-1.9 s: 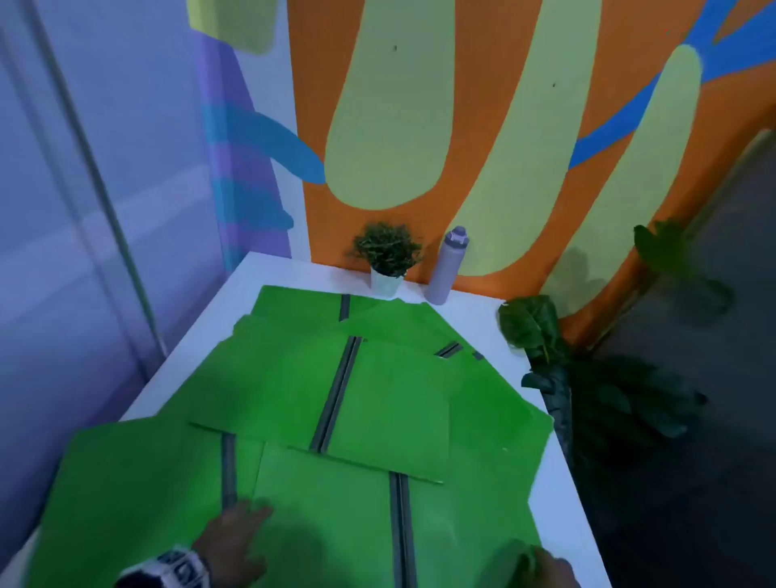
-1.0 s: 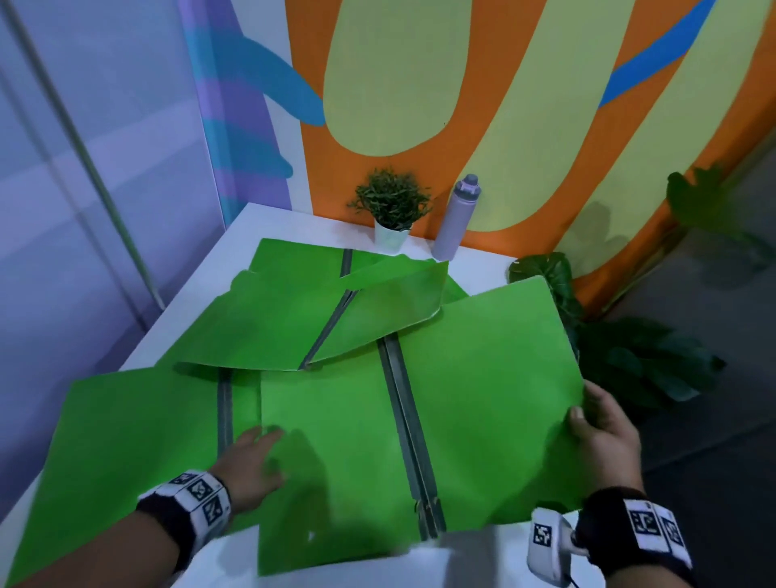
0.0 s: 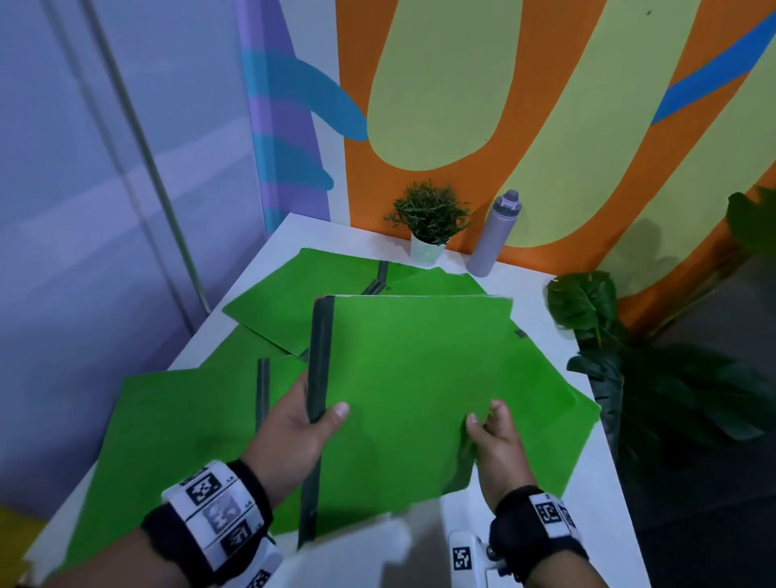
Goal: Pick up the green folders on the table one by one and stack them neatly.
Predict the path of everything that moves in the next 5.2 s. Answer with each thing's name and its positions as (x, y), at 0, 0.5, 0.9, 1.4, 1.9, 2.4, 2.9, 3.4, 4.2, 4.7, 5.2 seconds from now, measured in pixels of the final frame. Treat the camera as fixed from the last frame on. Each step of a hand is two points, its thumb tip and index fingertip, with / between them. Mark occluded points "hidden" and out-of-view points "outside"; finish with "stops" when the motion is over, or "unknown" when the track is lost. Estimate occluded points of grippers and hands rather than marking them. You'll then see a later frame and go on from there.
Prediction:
green folder with grey spine: (406, 406) (276, 408) (235, 360) (271, 276) hidden hidden hidden hidden hidden hidden hidden
green folder with grey spine: (303, 297) (370, 319) (364, 300) (377, 323) (402, 423) (401, 456) (418, 453) (439, 431) (435, 404) (417, 432) (417, 393)
green folder with grey spine: (218, 430) (218, 430) (218, 430) (218, 430) (218, 430) (244, 437) (274, 439) (276, 406) (209, 311) (214, 406) (216, 308)
left hand: (351, 399)/(335, 357) (229, 419)/(218, 397) (184, 371)/(165, 311) (308, 337)/(289, 291) (332, 427)/(324, 353) (291, 476)/(245, 430) (258, 517)/(232, 469) (252, 429)/(241, 425) (170, 389)/(188, 381) (182, 466)/(163, 468) (201, 385)/(197, 368)
right hand: (464, 418)/(470, 405) (427, 407)/(438, 403) (443, 377)/(452, 350) (462, 388)/(463, 357) (473, 461)/(494, 439) (478, 464)/(491, 442) (496, 468)/(513, 444) (512, 452)/(533, 441) (510, 445)/(516, 427) (499, 469)/(512, 444) (497, 447)/(510, 420)

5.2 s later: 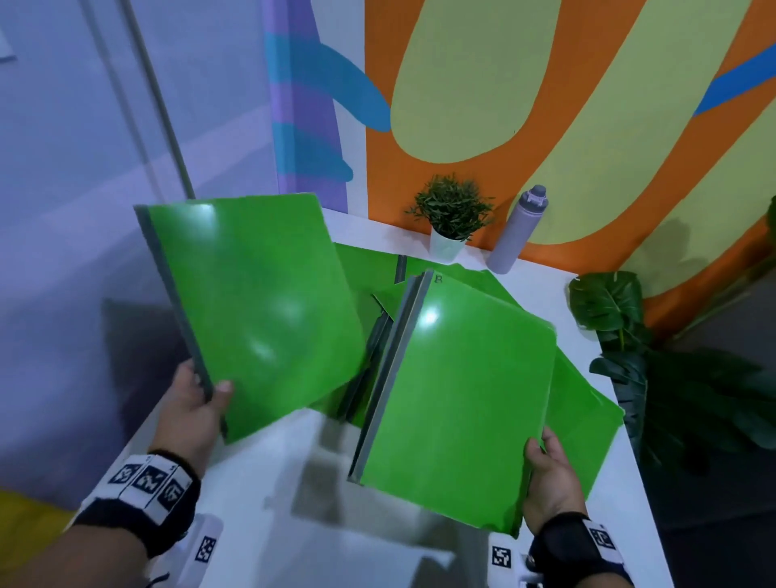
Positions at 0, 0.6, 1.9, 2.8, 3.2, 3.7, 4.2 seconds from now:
green folder with grey spine: (458, 400) (380, 409) (351, 398) hidden hidden hidden hidden
green folder with grey spine: (497, 295) (497, 295) (547, 370) (423, 372) (395, 377) (401, 370) (436, 474)
green folder with grey spine: hidden hidden hidden (526, 362) (515, 357) (510, 377) (523, 437)
left hand: (230, 382)/(227, 365) (327, 429)/(318, 404) (303, 413)/(293, 385) (319, 399)/(317, 410) (318, 422)/(298, 397) (308, 404)/(292, 370) (332, 467)/(327, 414)
right hand: (528, 453)/(540, 425) (451, 413)/(456, 395) (481, 456)/(465, 404) (401, 495)/(372, 466) (461, 410)/(475, 376) (458, 450)/(463, 415) (476, 475)/(486, 457)

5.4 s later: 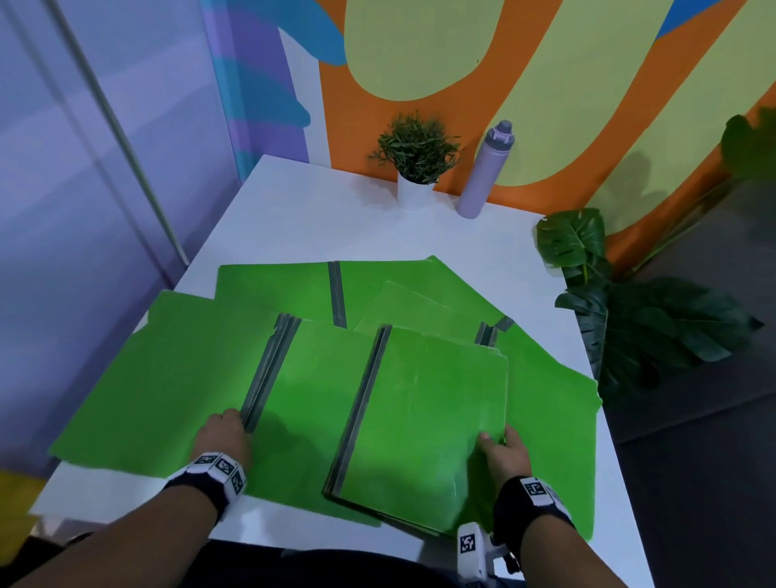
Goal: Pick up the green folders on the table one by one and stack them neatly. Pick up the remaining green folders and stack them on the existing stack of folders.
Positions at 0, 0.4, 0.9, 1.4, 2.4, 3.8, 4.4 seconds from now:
green folder with grey spine: (424, 424) (434, 417) (470, 399) hidden hidden hidden hidden
green folder with grey spine: (267, 376) (269, 342) (360, 352) (345, 363) (320, 379) hidden hidden
green folder with grey spine: (524, 406) (524, 406) (524, 406) (479, 379) (405, 309) (435, 382) (446, 396)
green folder with grey spine: (337, 297) (337, 297) (337, 297) (337, 297) (337, 297) (293, 328) (297, 330)
left hand: (246, 440)/(237, 432) (230, 368)/(228, 370) (273, 353)/(278, 350) (299, 383)/(275, 368) (291, 352)/(281, 371) (250, 399)/(226, 389) (262, 430)/(255, 382)
right hand: (478, 438)/(502, 429) (510, 439)/(516, 421) (493, 416)/(499, 397) (445, 437)/(458, 393) (418, 383)/(387, 350) (498, 398)/(509, 388) (507, 429)/(515, 416)

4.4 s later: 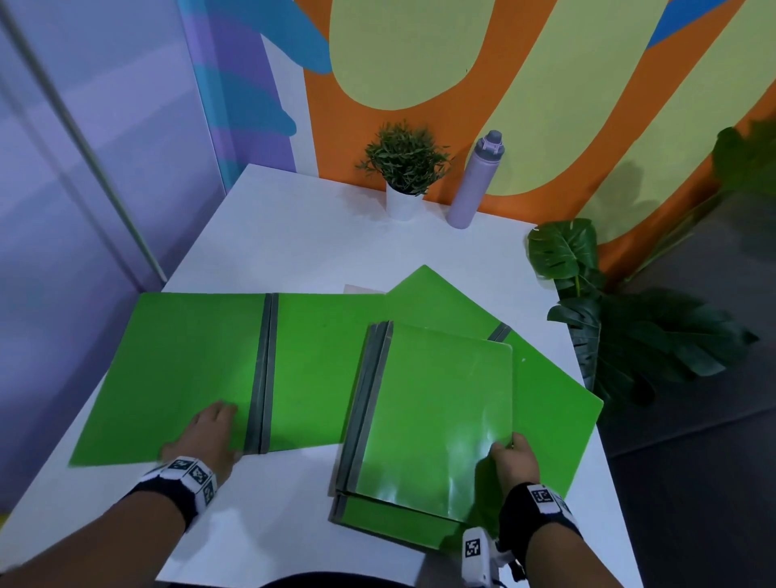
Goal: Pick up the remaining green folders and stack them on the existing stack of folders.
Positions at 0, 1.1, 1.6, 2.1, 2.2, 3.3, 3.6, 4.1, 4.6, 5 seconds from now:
green folder with grey spine: (263, 372) (262, 362) (284, 251) (393, 439) (388, 437) (304, 422) (301, 420) (309, 413) hidden hidden
green folder with grey spine: (527, 376) (527, 376) (527, 376) (527, 376) (527, 376) (471, 378) (472, 375) (414, 280) (308, 419) (359, 397)
left hand: (241, 458)/(234, 406) (237, 438)/(272, 398) (219, 322)/(237, 272) (304, 473)/(309, 456) (309, 442)/(297, 427) (243, 418)/(221, 415) (239, 417)/(221, 413) (252, 416)/(247, 420) (282, 433)/(257, 420) (294, 384)/(291, 344)
right hand: (499, 454)/(507, 438) (489, 433)/(505, 422) (486, 427)/(505, 417) (441, 432)/(469, 413) (442, 426)/(469, 403) (429, 434)/(428, 390) (452, 435)/(423, 396) (438, 373)/(412, 321) (368, 462)/(334, 443) (431, 374)/(437, 341)

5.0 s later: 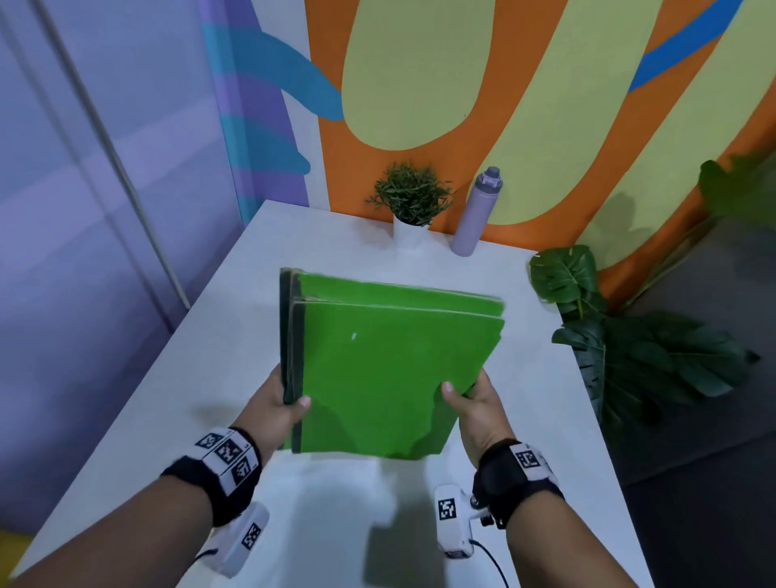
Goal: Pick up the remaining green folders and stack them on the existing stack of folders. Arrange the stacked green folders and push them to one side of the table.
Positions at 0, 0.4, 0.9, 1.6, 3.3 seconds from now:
green folder with grey spine: (388, 376) (386, 394) (379, 389) (377, 395) (299, 282)
left hand: (312, 400)/(310, 362) (295, 297)/(305, 301) (290, 310)/(301, 317) (321, 410)/(311, 380) (283, 327)/(279, 339)
right hand: (440, 390)/(445, 359) (489, 326)/(470, 321) (489, 346)/(480, 326) (442, 422)/(440, 419) (414, 416)/(411, 408)

